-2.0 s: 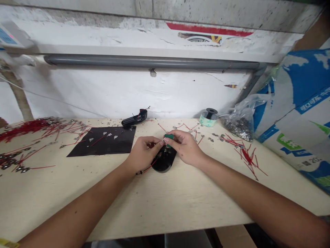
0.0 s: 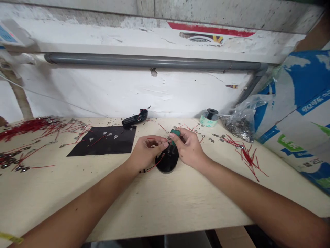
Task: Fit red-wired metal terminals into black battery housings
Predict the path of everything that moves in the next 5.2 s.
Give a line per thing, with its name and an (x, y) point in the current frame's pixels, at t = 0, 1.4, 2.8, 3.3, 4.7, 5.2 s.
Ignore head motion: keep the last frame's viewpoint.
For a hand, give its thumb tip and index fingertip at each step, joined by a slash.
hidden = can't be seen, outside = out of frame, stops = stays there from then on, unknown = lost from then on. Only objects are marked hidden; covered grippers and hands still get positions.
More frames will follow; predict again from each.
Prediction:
black battery housing with red wire: (168, 158) (169, 155) (165, 154) (165, 155) (165, 147) (159, 145)
small green circuit board: (175, 135) (182, 129) hidden hidden hidden (176, 140)
left hand: (169, 143)/(168, 142) (167, 142)/(164, 145) (164, 148)/(165, 151) (162, 149)/(162, 155) (164, 142)/(159, 136) (161, 137)/(163, 136)
right hand: (170, 133)/(173, 141) (177, 128)/(174, 129) (167, 140)/(172, 147) (166, 141)/(170, 148) (170, 135)/(175, 145) (173, 136)/(170, 136)

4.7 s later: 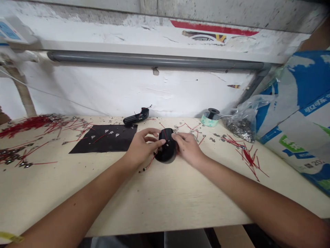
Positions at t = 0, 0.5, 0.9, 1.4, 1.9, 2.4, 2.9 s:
black battery housing with red wire: (166, 145) (160, 143) (161, 144) (161, 147) (162, 149) (162, 148) (160, 141)
small green circuit board: hidden (177, 139) (171, 141) (169, 145) (169, 146) (170, 145) (175, 141)
left hand: (165, 141)/(160, 134) (162, 136)/(164, 135) (162, 140)/(164, 134) (164, 141)/(165, 136) (165, 142)/(165, 138) (167, 144)/(166, 138) (162, 137)/(162, 131)
right hand: (171, 134)/(176, 144) (174, 135)/(171, 135) (168, 136)/(168, 135) (164, 141)/(164, 140) (165, 143)/(164, 142) (166, 143)/(165, 142) (171, 134)/(172, 135)

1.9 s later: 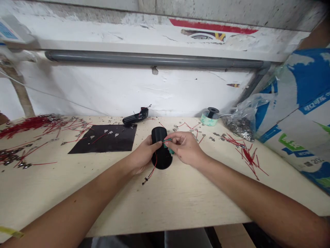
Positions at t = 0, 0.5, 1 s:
black battery housing with red wire: (161, 148) (162, 148) (159, 141)
small green circuit board: (169, 145) (170, 145) (175, 140)
left hand: (165, 142)/(165, 137) (166, 143)/(166, 138) (161, 136)/(161, 131)
right hand: (164, 142)/(164, 141) (165, 142)/(165, 141) (170, 134)/(172, 135)

